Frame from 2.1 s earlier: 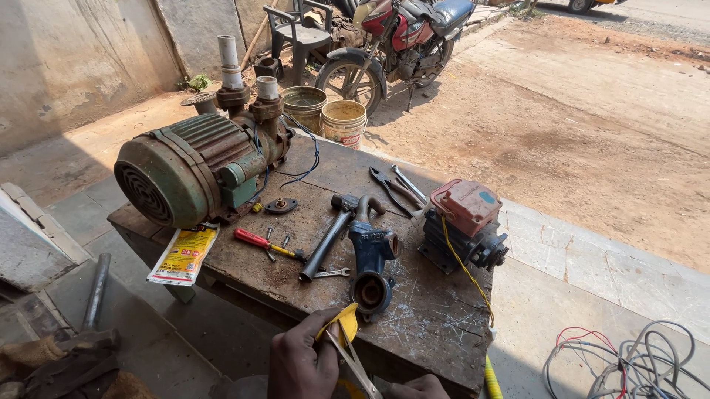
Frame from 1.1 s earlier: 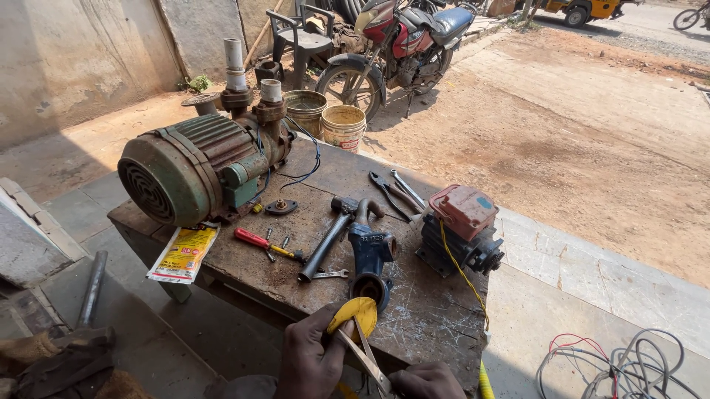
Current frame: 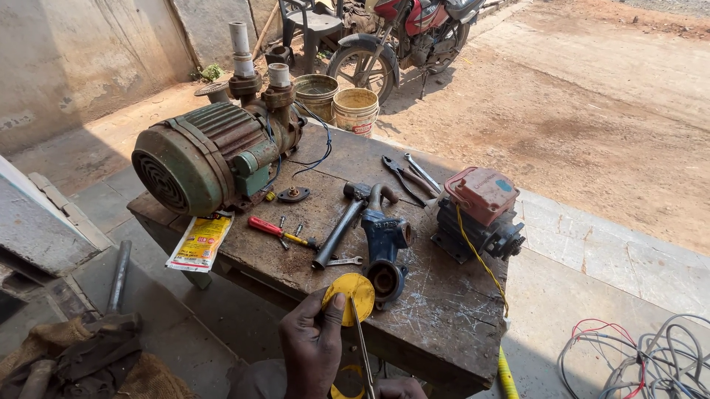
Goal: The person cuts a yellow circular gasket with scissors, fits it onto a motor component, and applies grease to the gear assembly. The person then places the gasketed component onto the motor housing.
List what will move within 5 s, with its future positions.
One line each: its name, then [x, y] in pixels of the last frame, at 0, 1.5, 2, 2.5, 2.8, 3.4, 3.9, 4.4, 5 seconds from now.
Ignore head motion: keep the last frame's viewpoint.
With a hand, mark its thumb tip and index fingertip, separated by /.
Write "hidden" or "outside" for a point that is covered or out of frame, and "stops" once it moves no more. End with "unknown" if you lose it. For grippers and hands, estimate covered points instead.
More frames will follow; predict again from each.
yellow circular gasket: [351, 298] [349, 308] [347, 309] [337, 299] [348, 308] [357, 318] [363, 325] [378, 327] [384, 330]
green-handled scissors: [365, 357] [372, 363] [375, 363] [429, 364] [434, 353] [446, 345] [413, 397] [411, 395] [424, 396]
left hand: [339, 294]/[343, 288] [336, 299]/[347, 302] [334, 300]/[338, 291] [324, 292]/[332, 283] [341, 299]/[347, 293] [355, 308]/[360, 300] [358, 317]/[357, 306] [373, 321]/[367, 313] [379, 332]/[374, 324]
right hand: [380, 388]/[357, 396] [423, 390]/outside [404, 398]/outside outside/[404, 396] [394, 397]/[410, 389] [417, 398]/[418, 373] outside outside outside

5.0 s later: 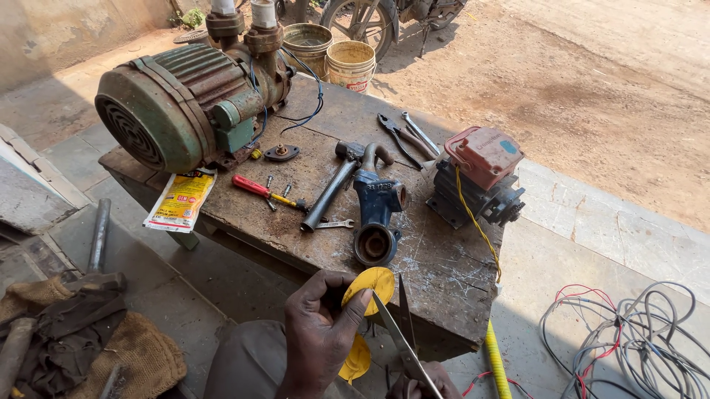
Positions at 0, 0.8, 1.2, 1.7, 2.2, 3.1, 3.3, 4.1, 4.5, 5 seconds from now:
yellow circular gasket: [371, 289] [383, 299] [394, 321] [389, 320] [374, 308] [369, 304] [378, 319] [399, 335] stops
left hand: [365, 292]/[360, 283] [374, 297]/[374, 292] [388, 314]/[389, 314] [388, 311]/[390, 310] [369, 297]/[372, 296] [367, 296]/[362, 286] [382, 315]/[378, 309] [392, 323]/[395, 324] [390, 322]/[391, 323] [388, 324]/[387, 324]
right hand: [413, 379]/[398, 391] [419, 379]/[398, 380] [430, 394]/[402, 382] [426, 368]/[408, 391] [411, 383]/[407, 393] [394, 387]/[389, 383] [401, 388]/[393, 382] [425, 391]/[409, 384] [428, 394]/[409, 380] [438, 386]/outside

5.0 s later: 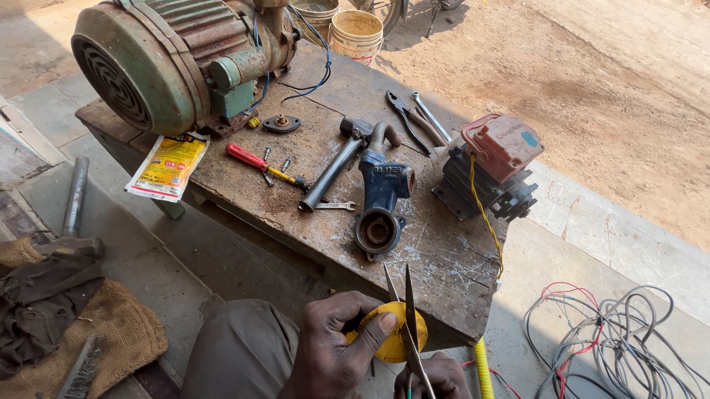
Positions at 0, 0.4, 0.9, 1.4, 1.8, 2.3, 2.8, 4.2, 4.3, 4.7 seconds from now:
yellow circular gasket: [395, 330] [391, 333] [385, 338] [373, 338] [382, 331] [395, 339] [390, 341] [383, 342] [381, 343] [384, 333]
left hand: [390, 317]/[388, 317] [389, 320]/[389, 318] [385, 325]/[382, 323] [381, 328]/[374, 324] [386, 320]/[381, 322] [393, 328]/[396, 329] [387, 325]/[389, 330] [383, 328]/[386, 326] [384, 329]/[386, 325] [389, 325]/[387, 318]
right hand: [431, 380]/[412, 392] [425, 388]/[413, 386] [428, 387]/[412, 384] [429, 386]/[413, 390] [435, 378]/[412, 384] [446, 383]/[418, 396] [420, 390]/outside [424, 390]/[425, 397] [423, 390]/[424, 396] [416, 390]/[414, 398]

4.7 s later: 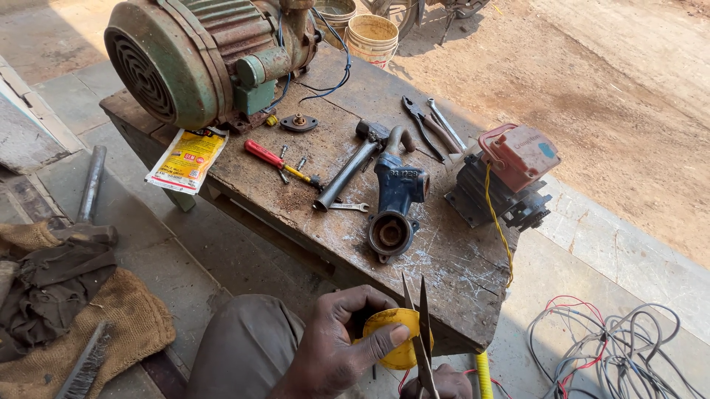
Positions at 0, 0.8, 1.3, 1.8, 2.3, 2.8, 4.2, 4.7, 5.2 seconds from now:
yellow circular gasket: [397, 337] [385, 340] [378, 338] [374, 330] [370, 330] [365, 335] [378, 336] [376, 332] [371, 330]
left hand: [404, 330]/[400, 322] [393, 337]/[394, 330] [389, 336]/[389, 330] [386, 330]/[385, 322] [380, 322]/[385, 320] [377, 332]/[376, 332] [389, 325]/[393, 326] stops
right hand: [421, 397]/outside [418, 398]/outside [422, 396]/[419, 396] [421, 391]/[421, 393] [419, 390]/[422, 393] [429, 389]/[433, 394] [414, 396]/outside [420, 393]/outside outside

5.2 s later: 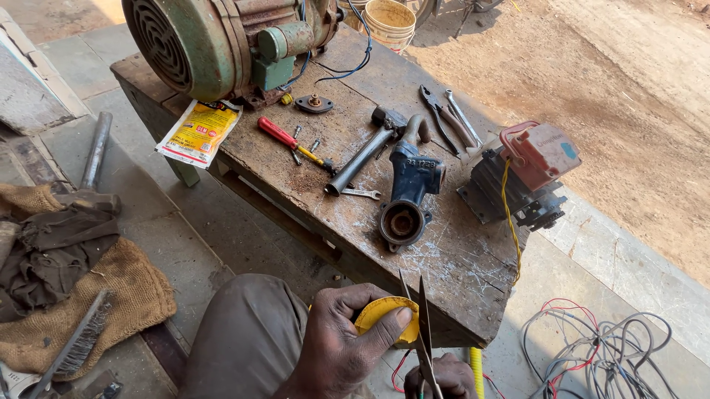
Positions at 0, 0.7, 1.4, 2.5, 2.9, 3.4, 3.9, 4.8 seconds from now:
yellow circular gasket: [388, 318] [386, 318] [384, 317] [365, 325] [370, 320] [386, 326] stops
green-handled scissors: [424, 352] [422, 352] [421, 353] [389, 369] [395, 367] [407, 376] stops
left hand: [407, 314]/[405, 315] [405, 312]/[404, 317] [403, 312]/[402, 317] [384, 332]/[388, 317] [392, 328]/[392, 319] [410, 330]/[405, 325] [412, 332]/[407, 327] [415, 334]/[410, 327]
right hand: [422, 388]/[425, 392] [432, 390]/[427, 390] [436, 386]/[422, 382] outside/[394, 395] outside/[397, 386] outside outside outside

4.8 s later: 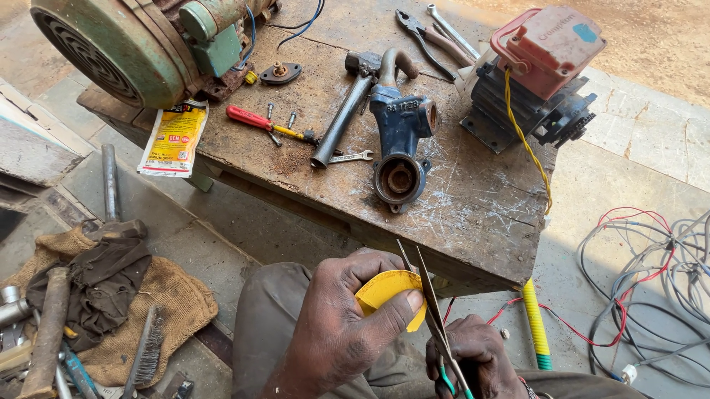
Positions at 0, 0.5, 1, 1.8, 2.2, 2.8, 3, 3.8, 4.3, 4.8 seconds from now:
green-handled scissors: [436, 329] [435, 327] [434, 326] [439, 323] [442, 326] [439, 324] [438, 324] [446, 321] stops
left hand: [416, 299]/[414, 291] [416, 300]/[410, 296] [415, 303]/[407, 306] [410, 293]/[411, 289] [411, 298]/[413, 300] [410, 297]/[410, 296] [409, 297]/[409, 297] [417, 292]/[415, 280] [419, 291]/[417, 290] [417, 293]/[414, 297]
right hand: [443, 379]/[436, 374] [440, 383]/[443, 372] [447, 379]/[445, 369] [439, 376]/[442, 373] [441, 377]/[447, 376] [440, 376]/[452, 375] [443, 377]/[450, 374] [441, 355]/[445, 357] stops

